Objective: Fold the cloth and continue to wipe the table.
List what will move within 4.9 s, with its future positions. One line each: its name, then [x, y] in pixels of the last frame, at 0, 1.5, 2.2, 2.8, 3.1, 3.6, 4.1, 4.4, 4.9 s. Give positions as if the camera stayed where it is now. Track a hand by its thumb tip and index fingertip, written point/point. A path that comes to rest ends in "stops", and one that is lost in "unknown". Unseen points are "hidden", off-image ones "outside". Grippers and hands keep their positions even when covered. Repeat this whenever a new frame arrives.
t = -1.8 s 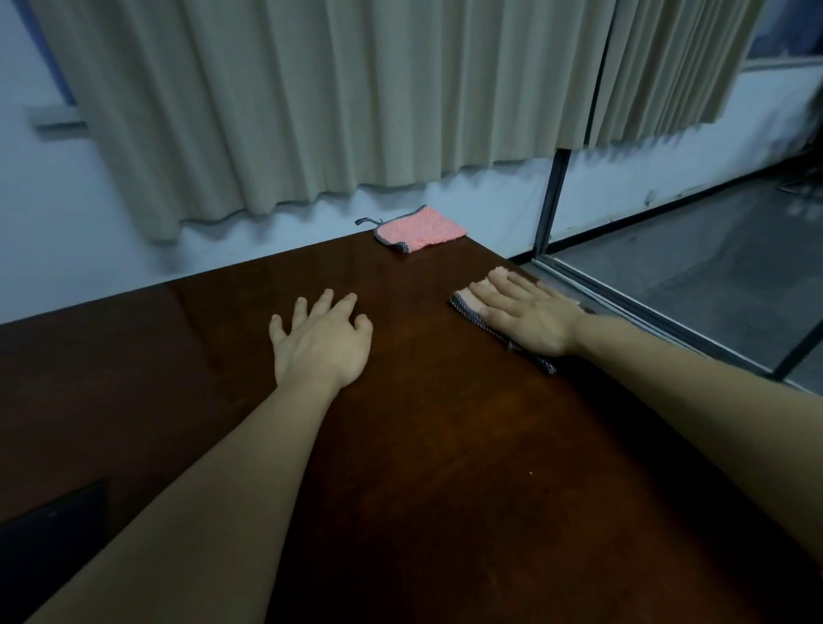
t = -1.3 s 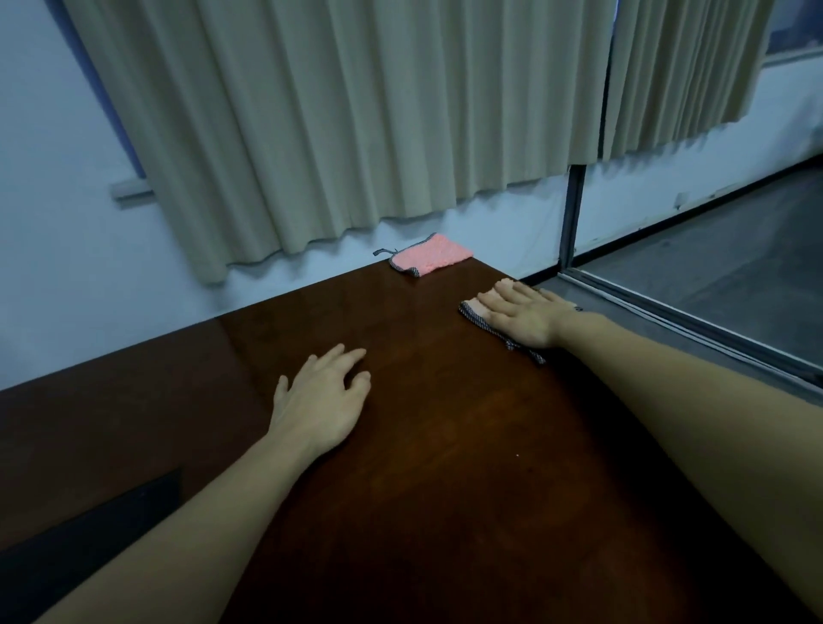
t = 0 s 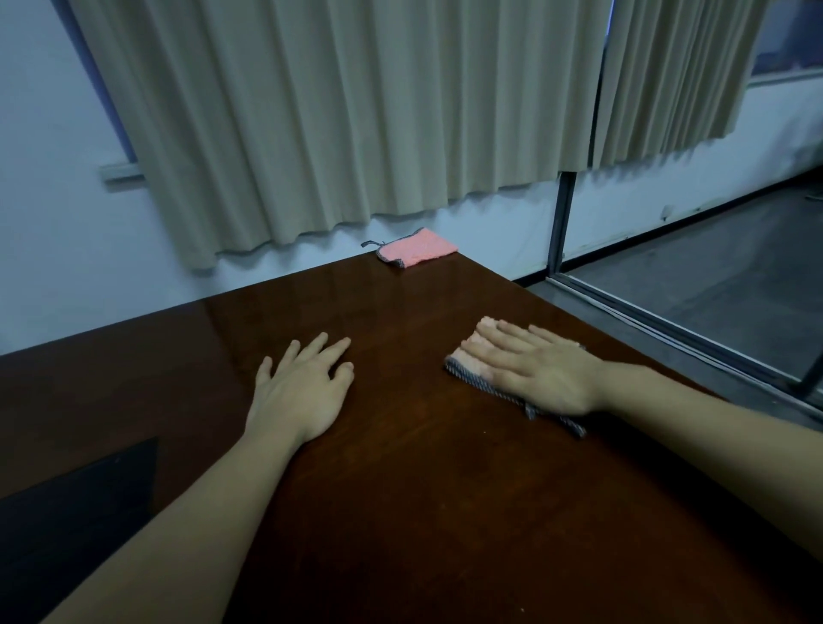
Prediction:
pale pink cloth with dark checkered trim: [509, 364] [429, 421] [397, 426] [373, 414] [356, 439] [307, 431] [326, 420] [311, 392] [217, 520]
left hand: [348, 357]/[347, 333] [295, 400]/[298, 368] [293, 402]/[297, 369] [267, 405]/[277, 372] [176, 450]/[192, 408] [153, 466]/[171, 425] [153, 464]/[171, 423] [153, 466]/[171, 425] outside/[29, 487]
right hand: [483, 368]/[467, 338] [398, 435]/[375, 394] [367, 440]/[347, 397] [334, 425]/[324, 384] [318, 452]/[306, 406] [267, 445]/[256, 402] [285, 431]/[278, 392] [268, 399]/[269, 366] [157, 552]/[162, 487]

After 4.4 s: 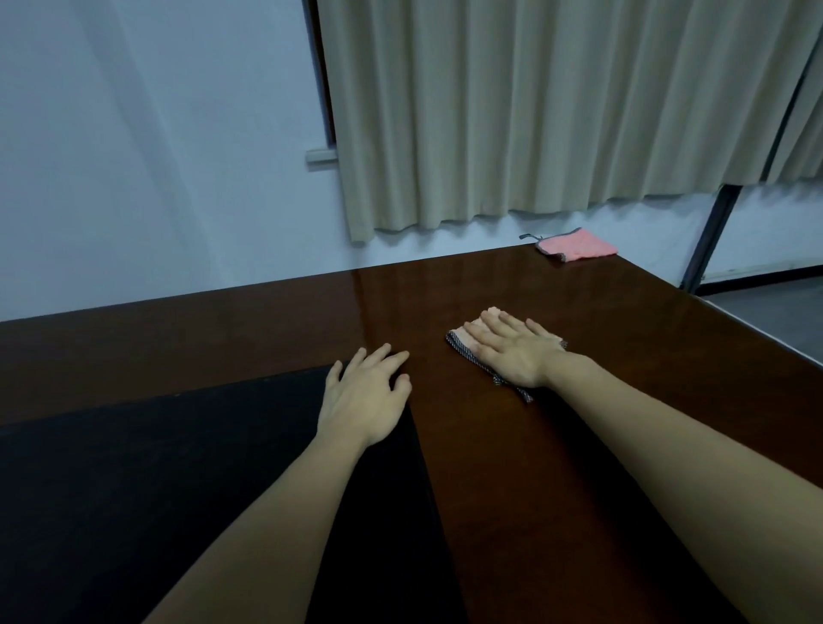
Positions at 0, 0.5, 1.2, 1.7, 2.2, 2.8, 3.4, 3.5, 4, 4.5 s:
pale pink cloth with dark checkered trim: [502, 346] [462, 411] [405, 391] [408, 392] [388, 370] [292, 433] [224, 490] [221, 495] [284, 407] [264, 415]
left hand: [405, 369]/[407, 347] [325, 390]/[328, 365] [308, 393]/[313, 365] [225, 437]/[236, 401] [181, 422]/[192, 389] [115, 444]/[133, 409] [108, 447]/[125, 414] stops
right hand: [472, 343]/[466, 321] [433, 417]/[417, 383] [378, 397]/[365, 365] [375, 392]/[370, 362] [354, 369]/[353, 343] [252, 443]/[254, 404] [184, 504]/[184, 455] [180, 509]/[182, 458] [244, 408]/[256, 375] [225, 422]/[234, 387]

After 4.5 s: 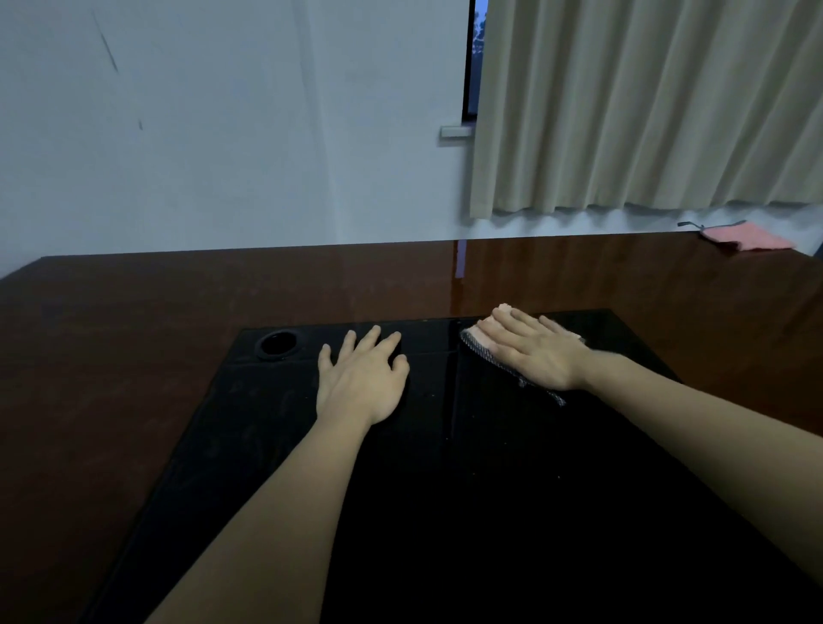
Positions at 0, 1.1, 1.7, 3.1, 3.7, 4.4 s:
pale pink cloth with dark checkered trim: [519, 344] [462, 368] [414, 396] [340, 335] [328, 375] [264, 436]
left hand: [401, 351]/[396, 328] [331, 348]/[326, 321] [295, 362]/[294, 337] [221, 380]/[223, 354] [221, 378]/[220, 353] [122, 409]/[125, 379]
right hand: [491, 344]/[480, 319] [435, 373]/[416, 344] [389, 407]/[363, 374] [305, 337]/[303, 315] [290, 384]/[280, 354] [220, 454]/[204, 415]

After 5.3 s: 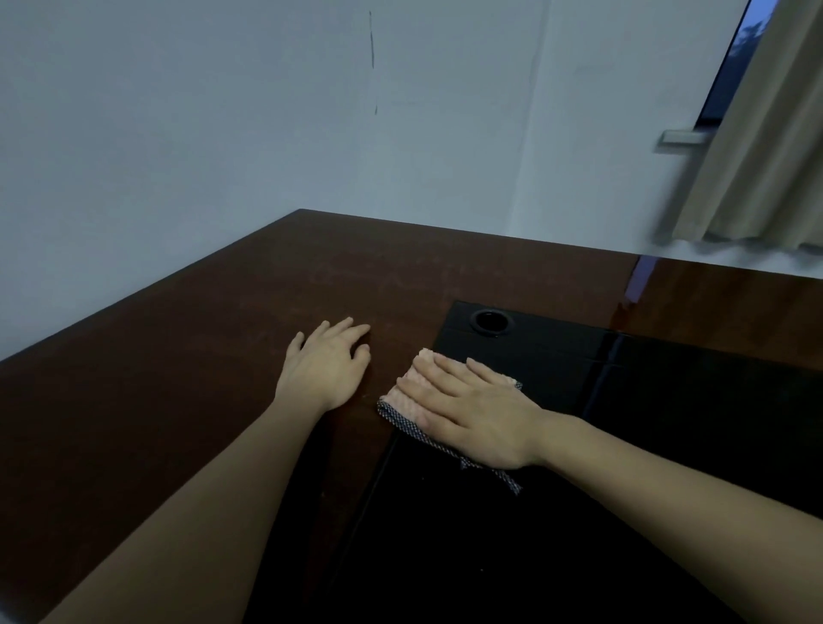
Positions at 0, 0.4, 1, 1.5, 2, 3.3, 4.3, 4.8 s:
pale pink cloth with dark checkered trim: [446, 405] [435, 345] [432, 353] [434, 351] [389, 353] [342, 359] [358, 390] [366, 355]
left hand: [364, 342]/[367, 320] [363, 341]/[366, 319] [372, 331]/[367, 317] [454, 340]/[448, 311] [429, 340]/[406, 309] [395, 349]/[365, 317] [404, 395]/[411, 353] [407, 350]/[410, 319]
right hand: [421, 414]/[399, 375] [405, 344]/[398, 317] [459, 349]/[460, 317] [477, 351]/[478, 320] [448, 335]/[451, 312] stops

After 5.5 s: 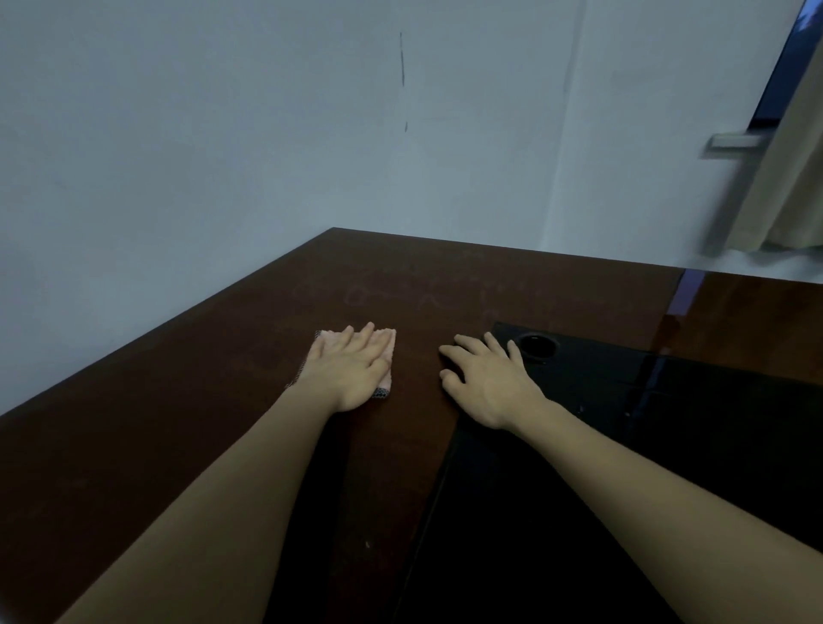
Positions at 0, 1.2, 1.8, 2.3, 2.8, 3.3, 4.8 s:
pale pink cloth with dark checkered trim: [347, 362] [306, 389] [333, 373] [274, 335] [274, 340] [288, 317] [219, 321]
left hand: [385, 354]/[389, 326] [336, 386]/[358, 352] [371, 369]/[385, 338] [300, 328]/[310, 304] [304, 337]/[318, 312] [317, 311]/[324, 290] [245, 316]/[255, 292]
right hand: [441, 366]/[440, 342] [440, 366]/[436, 340] [439, 366]/[435, 341] [360, 358]/[357, 331] [345, 354]/[346, 331] stops

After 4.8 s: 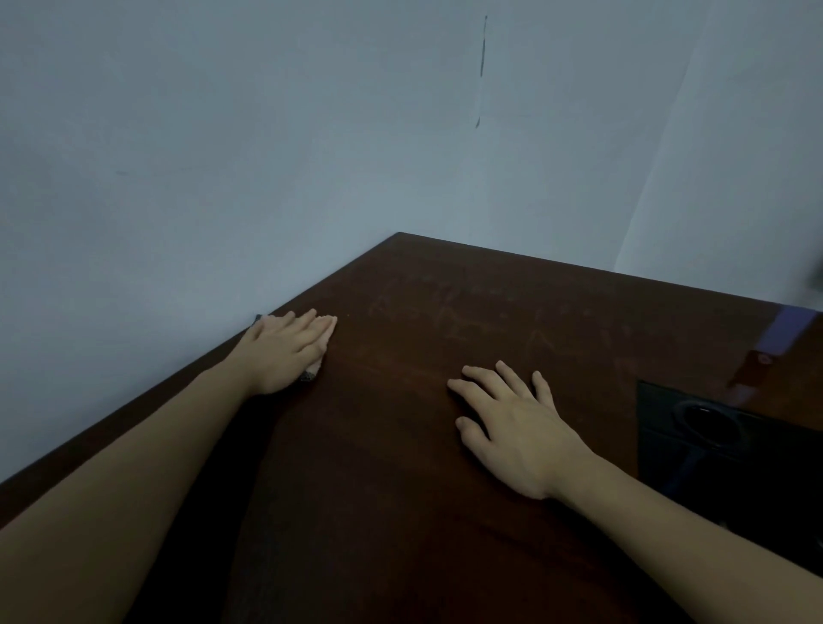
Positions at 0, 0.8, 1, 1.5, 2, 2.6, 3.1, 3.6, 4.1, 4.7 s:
pale pink cloth with dark checkered trim: [288, 346] [283, 366] [279, 420] [270, 367] [298, 416] [361, 475] [357, 429] [409, 455] [517, 523] [624, 541]
left hand: [319, 342]/[329, 312] [316, 360]/[328, 327] [308, 423]/[342, 382] [302, 363]/[319, 330] [331, 416]/[356, 375] [409, 481]/[432, 429] [406, 422]/[409, 378] [460, 451]/[471, 403] [578, 530]/[588, 463] [713, 553]/[691, 473]
right hand: [456, 413]/[447, 373] [457, 413]/[450, 375] [457, 412]/[449, 375] [457, 412]/[449, 374] [456, 411]/[449, 374] [477, 400]/[460, 387] [610, 439]/[586, 418] [604, 442]/[581, 414] [612, 437]/[588, 418] [745, 491]/[712, 459]

